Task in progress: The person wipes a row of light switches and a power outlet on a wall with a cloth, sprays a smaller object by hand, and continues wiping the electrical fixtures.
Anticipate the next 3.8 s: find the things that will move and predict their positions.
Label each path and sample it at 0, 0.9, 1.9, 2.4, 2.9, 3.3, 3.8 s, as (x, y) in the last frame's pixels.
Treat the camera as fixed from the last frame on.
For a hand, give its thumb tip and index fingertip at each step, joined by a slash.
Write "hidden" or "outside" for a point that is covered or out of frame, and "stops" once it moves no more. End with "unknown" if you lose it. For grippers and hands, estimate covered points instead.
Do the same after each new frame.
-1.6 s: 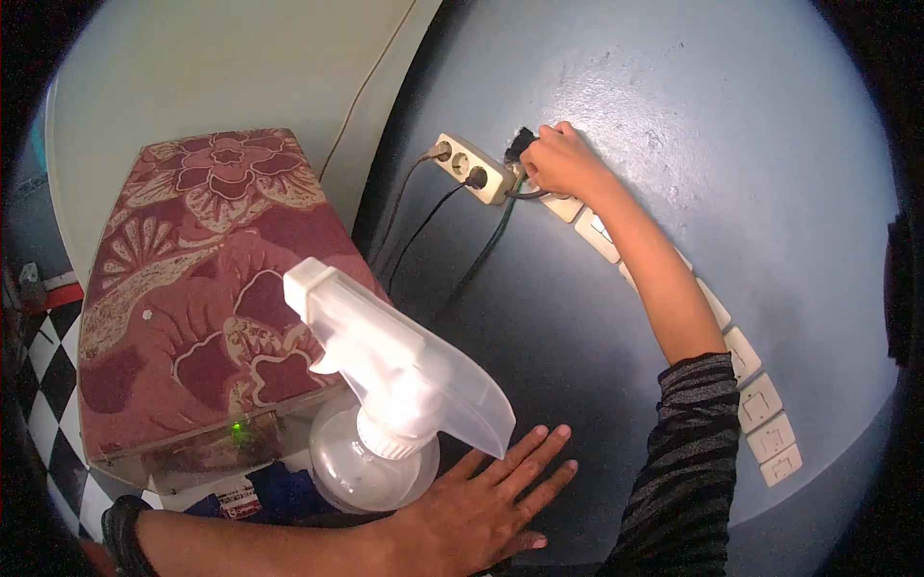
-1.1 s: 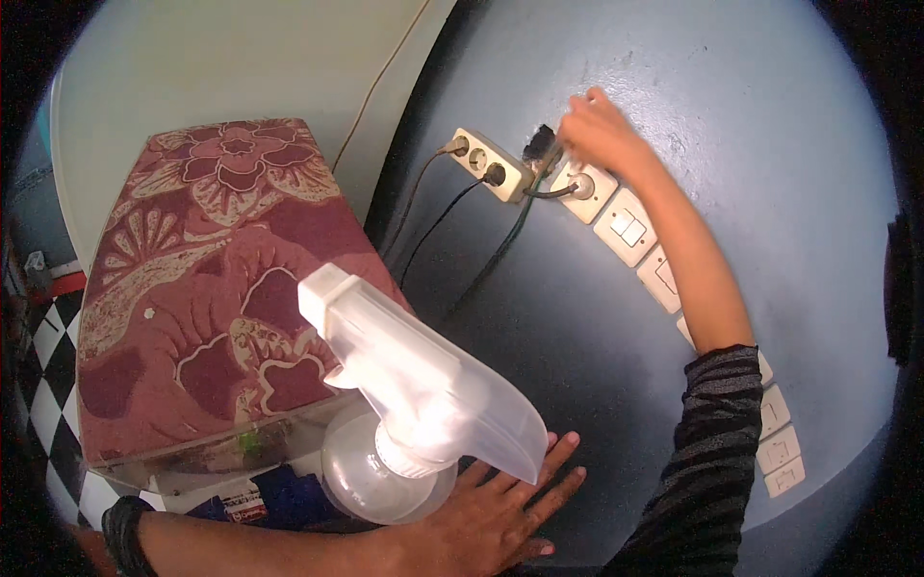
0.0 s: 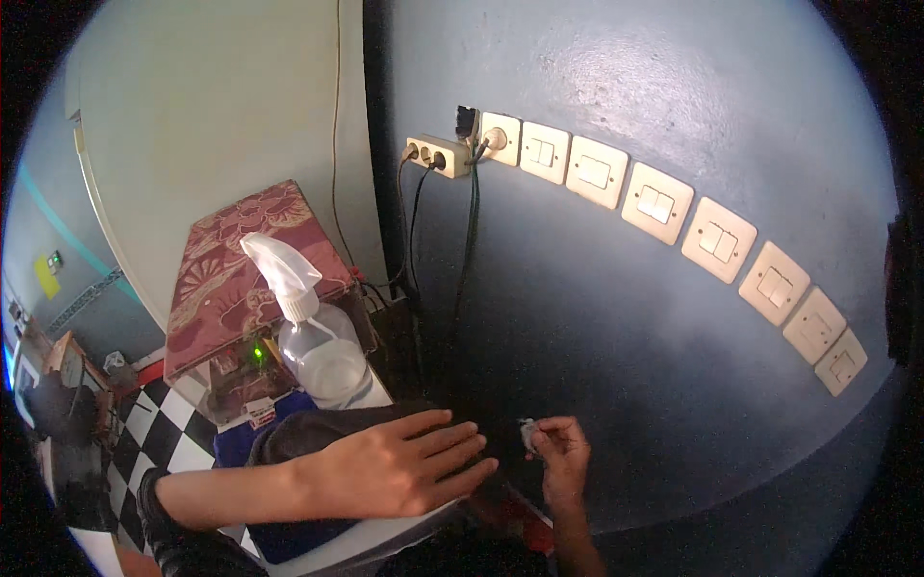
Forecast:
dark gray cloth: (329, 431) (359, 439) (705, 416) (520, 285) (481, 232) (514, 273) (492, 240)
crumpled white wipe: (530, 436) (283, 553) (293, 535) (297, 537) hidden hidden hidden
left hand: (452, 486)/(488, 461) (266, 552)/(246, 541) (280, 541)/(254, 519) (277, 539)/(260, 529) (273, 553)/(262, 531) (278, 561)/(262, 540) (282, 556)/(258, 533)
right hand: (537, 430)/(540, 421) (490, 465)/(482, 442) (783, 301)/(778, 277) (537, 216)/(549, 200) (494, 133)/(497, 108) (507, 174)/(502, 138) (504, 178)/(525, 144)

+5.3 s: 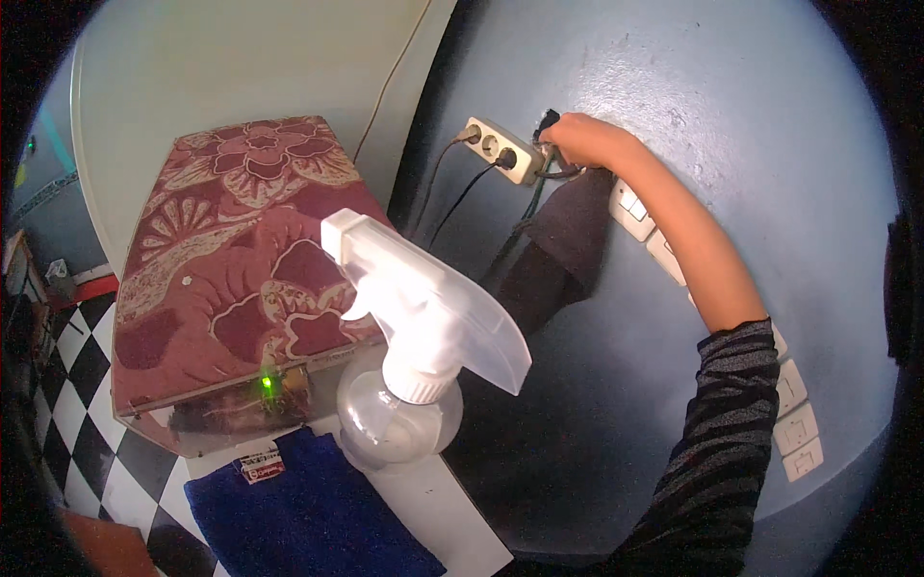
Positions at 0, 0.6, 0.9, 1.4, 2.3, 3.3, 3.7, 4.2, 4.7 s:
dark gray cloth: (560, 245) (559, 256) (548, 282) (532, 283) (544, 309) (555, 303) (570, 278) (566, 271) (551, 298)
right hand: (566, 148)/(552, 144) (602, 178)/(597, 153) (579, 211)/(581, 182) (553, 207)/(555, 188) (578, 217)/(583, 211) (592, 207)/(597, 200) (592, 162)/(590, 140) (597, 168)/(600, 158) (580, 210)/(583, 202)

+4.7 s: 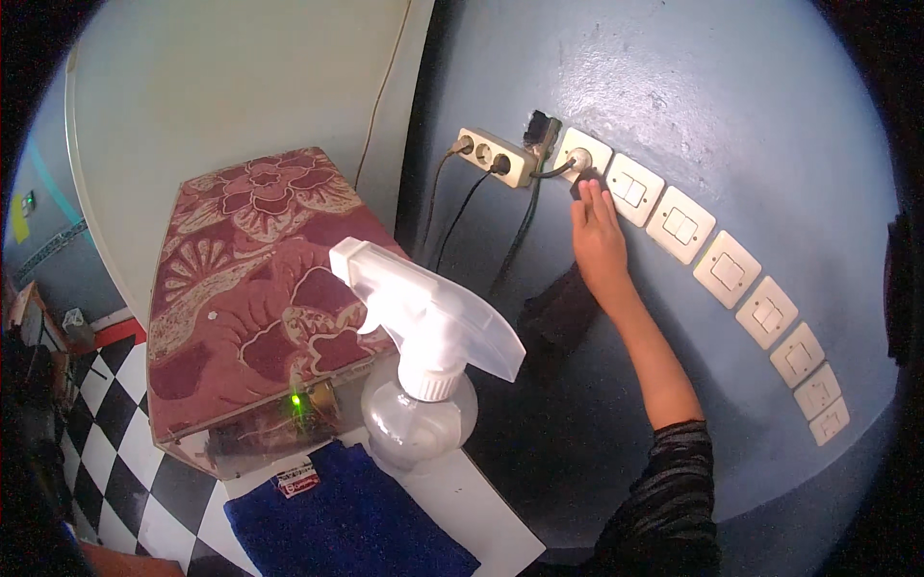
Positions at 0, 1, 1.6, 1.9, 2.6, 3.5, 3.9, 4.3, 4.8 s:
dark gray cloth: (563, 300) (526, 460) (515, 513) (557, 524) (584, 540) (637, 533) (666, 425) (606, 296) (614, 295)
left hand: outside outside (361, 573)/(356, 545) outside (606, 537)/(582, 512) (607, 494)/(577, 449) (568, 531)/(547, 488) (570, 513)/(559, 471) (577, 517)/(569, 479)
right hand: (579, 213)/(581, 205) (574, 434)/(565, 422) (553, 487)/(544, 484) (584, 504)/(589, 498) (596, 547)/(612, 522) (685, 546)/(673, 500) (680, 366)/(698, 335) (606, 200)/(604, 181) (607, 190)/(601, 177)

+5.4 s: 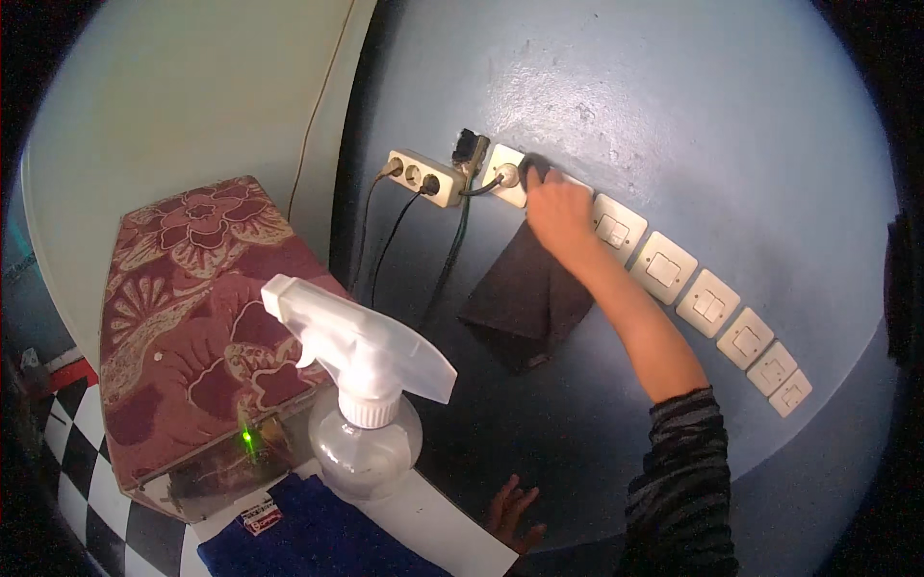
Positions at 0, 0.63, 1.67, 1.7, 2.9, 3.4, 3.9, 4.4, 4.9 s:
dark gray cloth: (530, 288) (554, 268) (556, 230) (557, 232) (534, 235) (532, 233) (540, 244) (524, 258) (496, 307)
left hand: (552, 536)/(538, 492) (549, 525)/(539, 493) (541, 517)/(541, 494) (539, 517)/(539, 494) (539, 516)/(539, 494) (537, 519)/(535, 498) (541, 515)/(543, 494) (540, 521)/(535, 495) (538, 525)/(538, 503)
right hand: (541, 191)/(538, 173) (546, 167)/(530, 164) (524, 140)/(508, 150) (525, 140)/(507, 149) (532, 166)/(525, 167) (513, 152)/(495, 157) (549, 158)/(540, 155) (525, 179)/(525, 171) (499, 228)/(498, 206)

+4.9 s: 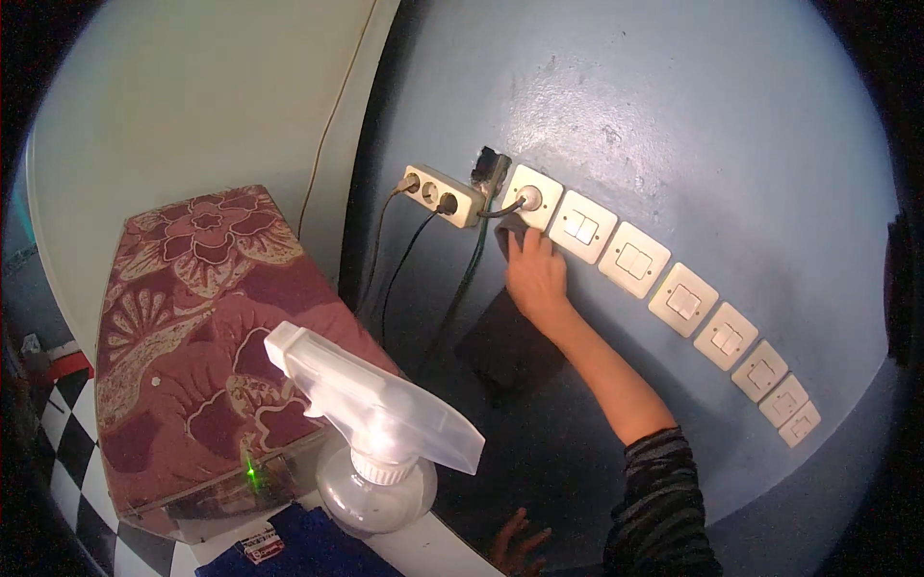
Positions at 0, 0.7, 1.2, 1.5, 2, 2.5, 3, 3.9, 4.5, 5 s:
dark gray cloth: (511, 335) (505, 325) (523, 337) (521, 341) (495, 339) (490, 319) (500, 361) outside hidden hidden
left hand: (542, 554)/(543, 532) (538, 556)/(535, 527) (538, 554)/(539, 528) (546, 562)/(538, 529) (535, 555)/(520, 521) (554, 562)/(546, 545) (535, 557)/(532, 527) outside unknown
right hand: (518, 254)/(517, 231) (522, 260)/(537, 226) (534, 253)/(532, 225) (538, 254)/(541, 224) (514, 276)/(533, 242) (496, 252)/(507, 218) (526, 313)/(542, 290) (609, 548)/(582, 528) outside outside

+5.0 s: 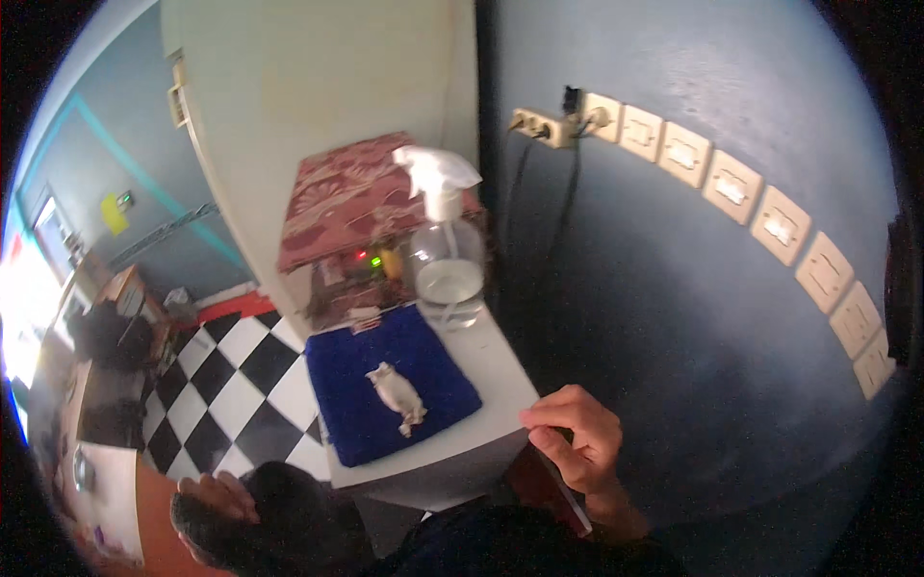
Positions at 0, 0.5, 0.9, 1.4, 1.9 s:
dark gray cloth: (274, 522) (214, 436) (384, 369) (232, 335) (214, 483)
crumpled white wipe: (397, 395) (399, 397) (580, 375) (585, 403) (555, 389)
left hand: (171, 518)/(214, 510) (182, 419)/(144, 402) (404, 378)/(379, 333) (222, 350)/(206, 336) (184, 466)/(147, 446)
right hand: (532, 424)/(527, 414) (397, 396)/(403, 373) (575, 374)/(587, 350) (577, 400)/(584, 382) (544, 392)/(539, 355)

